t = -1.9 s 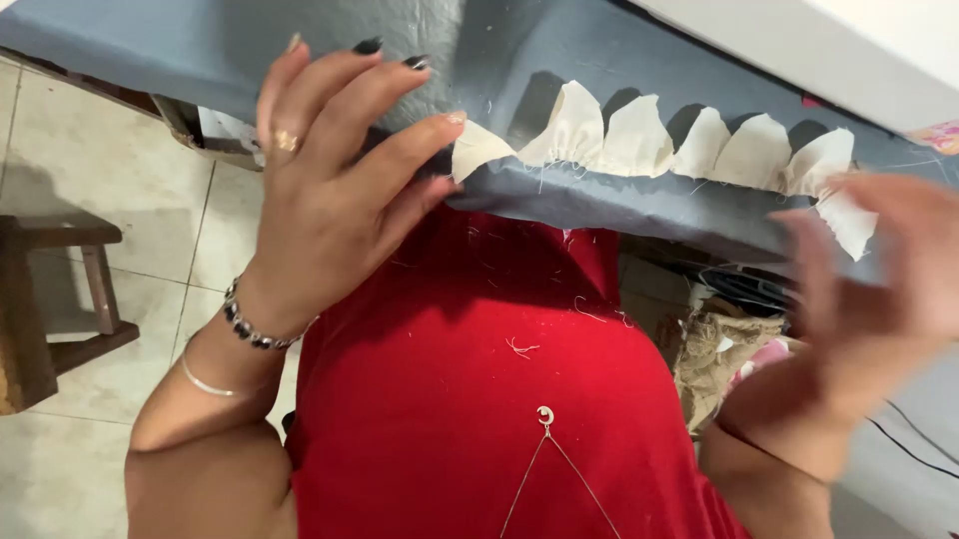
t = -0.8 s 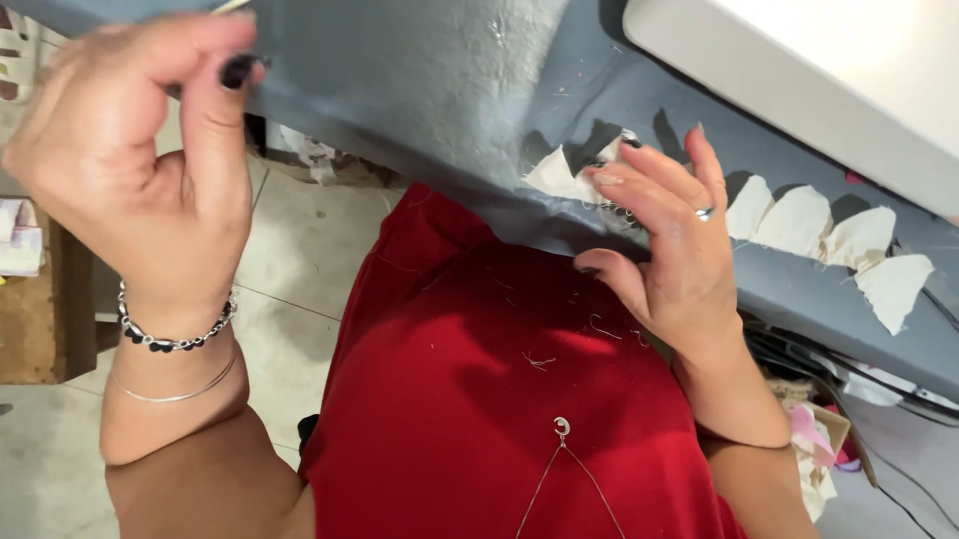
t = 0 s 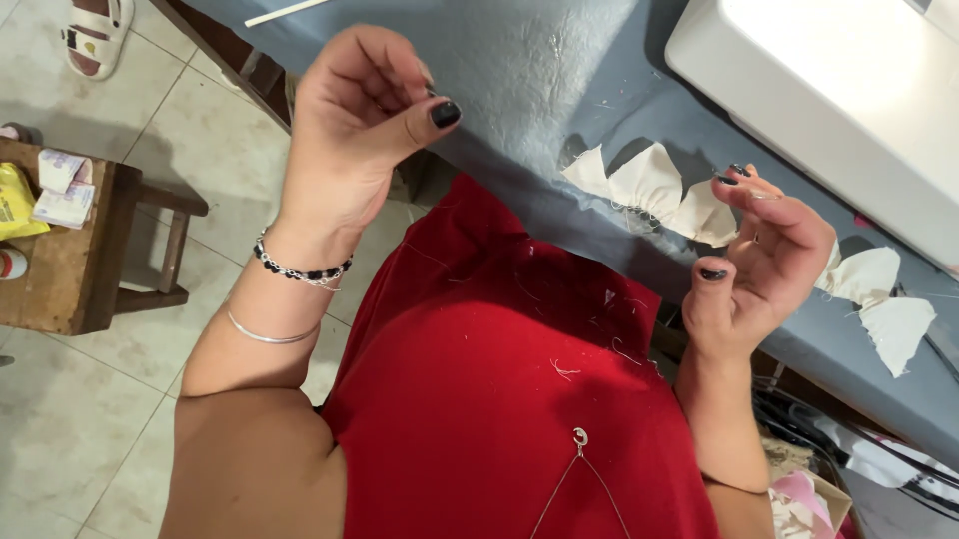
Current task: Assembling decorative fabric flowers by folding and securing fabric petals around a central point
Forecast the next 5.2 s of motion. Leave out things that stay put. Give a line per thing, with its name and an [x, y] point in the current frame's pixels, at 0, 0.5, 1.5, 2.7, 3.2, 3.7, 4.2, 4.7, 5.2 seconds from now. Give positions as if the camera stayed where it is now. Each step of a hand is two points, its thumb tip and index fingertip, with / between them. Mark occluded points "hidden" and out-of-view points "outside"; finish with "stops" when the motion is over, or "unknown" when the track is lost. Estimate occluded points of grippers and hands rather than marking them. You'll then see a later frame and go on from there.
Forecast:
gathered cream fabric petal strip: [707, 214] [707, 214] [707, 214] [707, 214] [707, 214] [707, 214] [707, 214] [707, 214] [742, 204]
pink fabric flower on a wooden stick: [285, 12] [285, 12] [285, 12] [285, 12] [417, 99] [534, 176] [638, 245] [781, 228] [762, 310]
left hand: [455, 109]/[415, 83] [417, 70]/[453, 102] [495, 183]/[438, 148] [505, 11]/[500, 1] unknown
right hand: [717, 265]/[763, 210] [716, 263]/[763, 211] [709, 257]/[760, 212] [687, 257]/[734, 221] [734, 247]/[791, 230] [738, 255]/[742, 250] [600, 302]/[610, 281] [660, 278]/[667, 268] [637, 300]/[650, 288]

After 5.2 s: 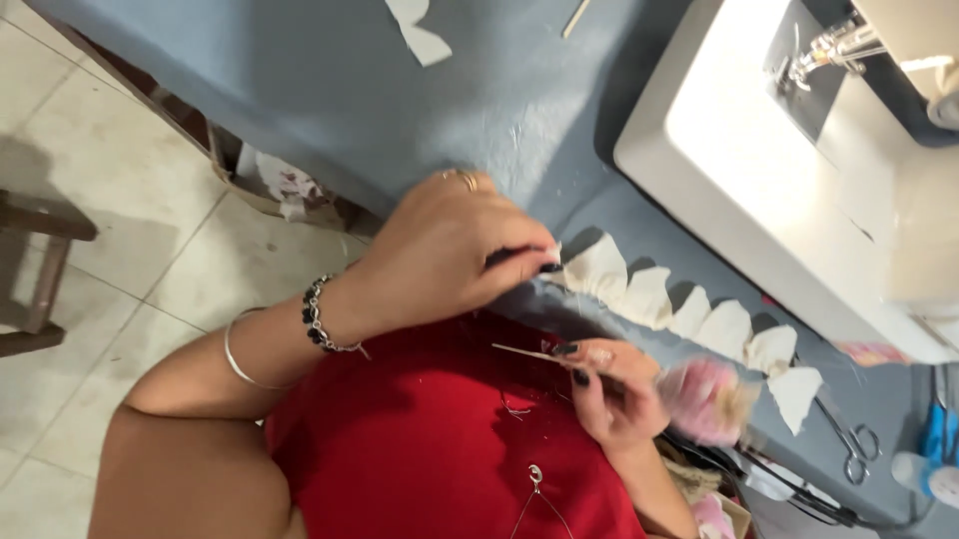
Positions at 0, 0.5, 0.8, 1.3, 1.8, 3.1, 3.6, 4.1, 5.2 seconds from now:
gathered cream fabric petal strip: [689, 314] [638, 298] [674, 309] [671, 299] [681, 288] [679, 313] stops
pink fabric flower on a wooden stick: [701, 398] [724, 321] [695, 291] [647, 324] [630, 292] [534, 295] [473, 325] [520, 314] [716, 373]
left hand: [554, 253]/[539, 263] [539, 254]/[550, 240] [546, 259]/[543, 245] [557, 254]/[552, 241] [573, 247]/[555, 231] unknown
right hand: [585, 368]/[597, 358] [601, 341]/[610, 336] [591, 342]/[604, 325] [564, 358]/[575, 349] [571, 350]/[567, 335] [562, 363]/[558, 347] [567, 371]/[556, 360] [552, 368]/[552, 355] [642, 398]/[636, 388]

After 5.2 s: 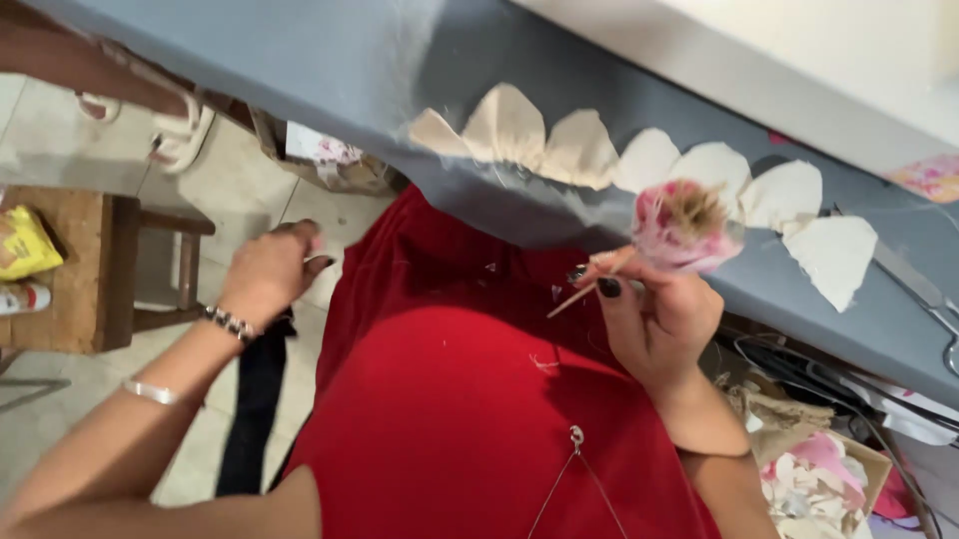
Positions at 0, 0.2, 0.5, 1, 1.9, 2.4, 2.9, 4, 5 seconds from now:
gathered cream fabric petal strip: [647, 160] [647, 160] [647, 160] [649, 177] [645, 169] [643, 170] [729, 207] [575, 221] [693, 220]
pink fabric flower on a wooden stick: [679, 228] [652, 264] [533, 197] [465, 135] [437, 121] [446, 124] [444, 144] [433, 133] [456, 142]
left hand: [321, 265]/[314, 242] [357, 180]/[316, 230] [390, 153]/[402, 124] [404, 157]/[419, 143] [405, 159]/[417, 136] [420, 165]/[429, 131] [419, 173]/[433, 137] [413, 165]/[398, 130] [425, 183]/[403, 154]
right hand: [607, 277]/[604, 269] [580, 263]/[572, 262] [503, 255]/[502, 244] [462, 224]/[453, 212] [444, 215]/[441, 208] [440, 212]/[438, 205] [535, 143]/[493, 92] [475, 148]/[470, 145] [454, 174]/[448, 136]

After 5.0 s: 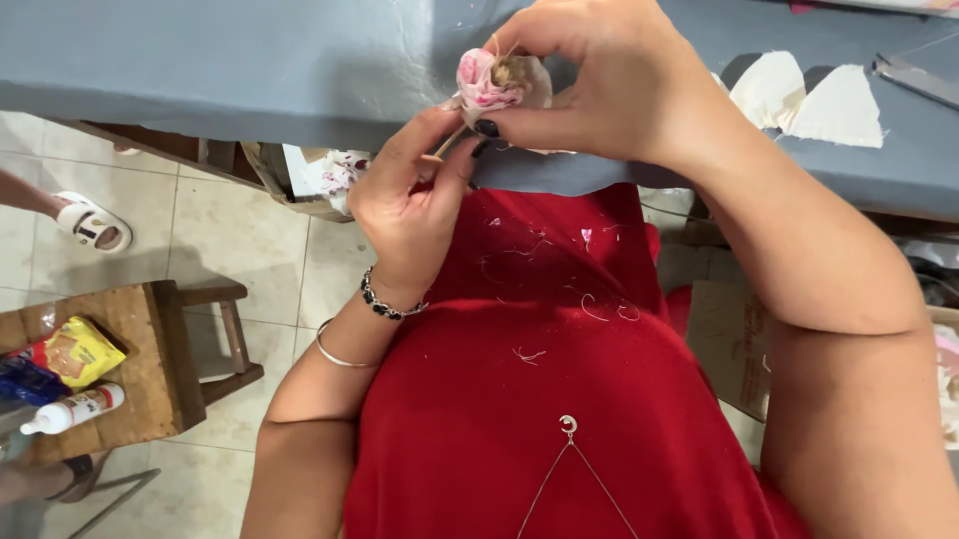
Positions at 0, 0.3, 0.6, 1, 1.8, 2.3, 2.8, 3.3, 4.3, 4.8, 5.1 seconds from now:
gathered cream fabric petal strip: [734, 99] [742, 91] [563, 148] [565, 145] [585, 102] [714, 103] [573, 110] [586, 107] [622, 153] [626, 156] [713, 94]
pink fabric flower on a wooden stick: [491, 84] [494, 102] [498, 101] [487, 93] [486, 102] [499, 104] [500, 110] [473, 103] [486, 128] [489, 130] [497, 128]
left hand: [466, 139]/[443, 114] [461, 146]/[439, 87] [471, 142]/[463, 97] [470, 138]/[469, 104] [464, 137]/[448, 112] [467, 145]/[452, 116] [471, 145]/[469, 102] [469, 144]/[470, 116] [480, 153]/[481, 144] [480, 151]/[475, 139] [475, 153]/[466, 131]
right hand: [499, 114]/[485, 77] [503, 131]/[489, 97] [514, 128]/[478, 89] [523, 132]/[477, 53] [516, 133]/[494, 113] [518, 134]/[515, 106] [519, 145]/[490, 81] [537, 133]/[507, 112] [518, 108]/[521, 112] [544, 124]/[494, 115] [498, 172]/[497, 109]

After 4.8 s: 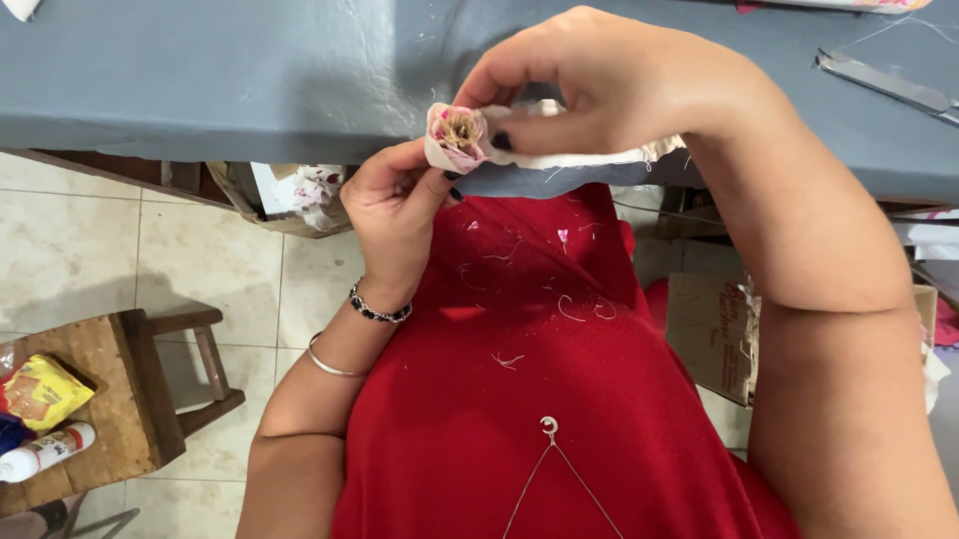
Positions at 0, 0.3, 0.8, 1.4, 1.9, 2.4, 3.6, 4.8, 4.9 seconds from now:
gathered cream fabric petal strip: [592, 157] [669, 94] [539, 115] [540, 124] [550, 116] [665, 116] [513, 186] [491, 182] [491, 183]
pink fabric flower on a wooden stick: [457, 138] [464, 136] [476, 127] [475, 136] [450, 140] [457, 140] [480, 178] [522, 182] [523, 182]
left hand: [450, 159]/[444, 147] [445, 161]/[434, 140] [445, 173]/[424, 120] [458, 164]/[459, 139] [446, 165]/[434, 145] [442, 165]/[431, 149] [469, 191]/[450, 182] [483, 204]/[487, 174] [481, 202]/[488, 180]
right hand: [510, 130]/[460, 124] [468, 179]/[462, 117] [489, 153]/[467, 114] [479, 182]/[452, 104] [516, 136]/[502, 129] [494, 152]/[490, 151] [478, 207]/[493, 155] [512, 205]/[513, 163] [514, 208]/[512, 162]

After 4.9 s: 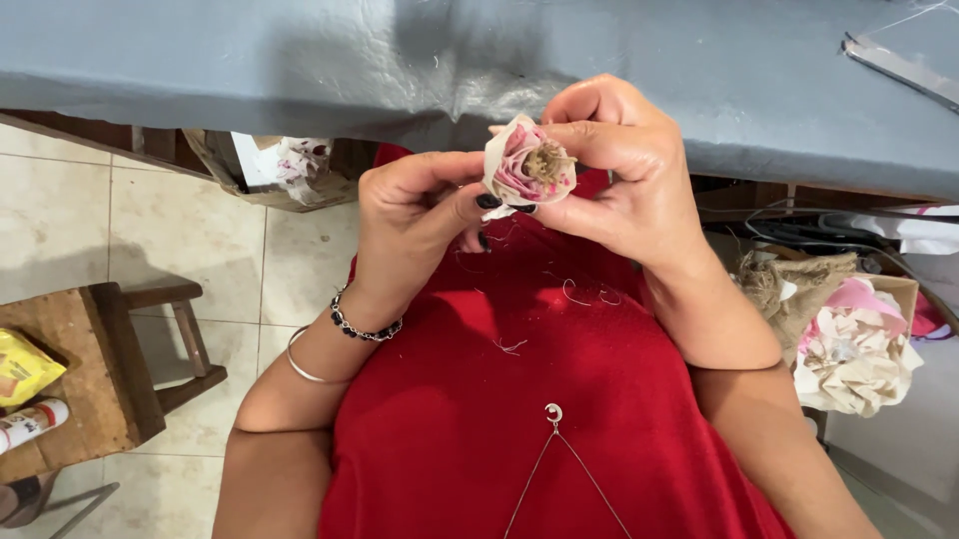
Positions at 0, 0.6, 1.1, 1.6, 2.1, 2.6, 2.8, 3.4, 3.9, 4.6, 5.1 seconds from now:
gathered cream fabric petal strip: [499, 165] [521, 210] [576, 152] [548, 212] [571, 205] [584, 201] [588, 201] [590, 188] [554, 214] [559, 187] [502, 192]
pink fabric flower on a wooden stick: [533, 165] [489, 163] [513, 177] [506, 170] [531, 187] [543, 193] [540, 204] [512, 187] [514, 190] [521, 192] [538, 203]
left hand: [487, 186]/[495, 162] [482, 191]/[486, 170] [495, 188]/[495, 174] [490, 183]/[487, 169] [502, 203]/[491, 180] [505, 213]/[510, 176] [508, 224]/[507, 197] [496, 206]/[493, 192] [490, 196]/[487, 182] [497, 198]/[487, 192] [503, 223]/[493, 170]
right hand: [525, 194]/[524, 144] [540, 202]/[537, 176] [550, 139]/[553, 142] [564, 178]/[533, 153] [523, 202]/[531, 157] [542, 211]/[526, 170] [547, 220]/[518, 175] [559, 181]/[563, 178] [547, 173]/[535, 166] [506, 212]/[532, 161] [530, 232]/[534, 177]

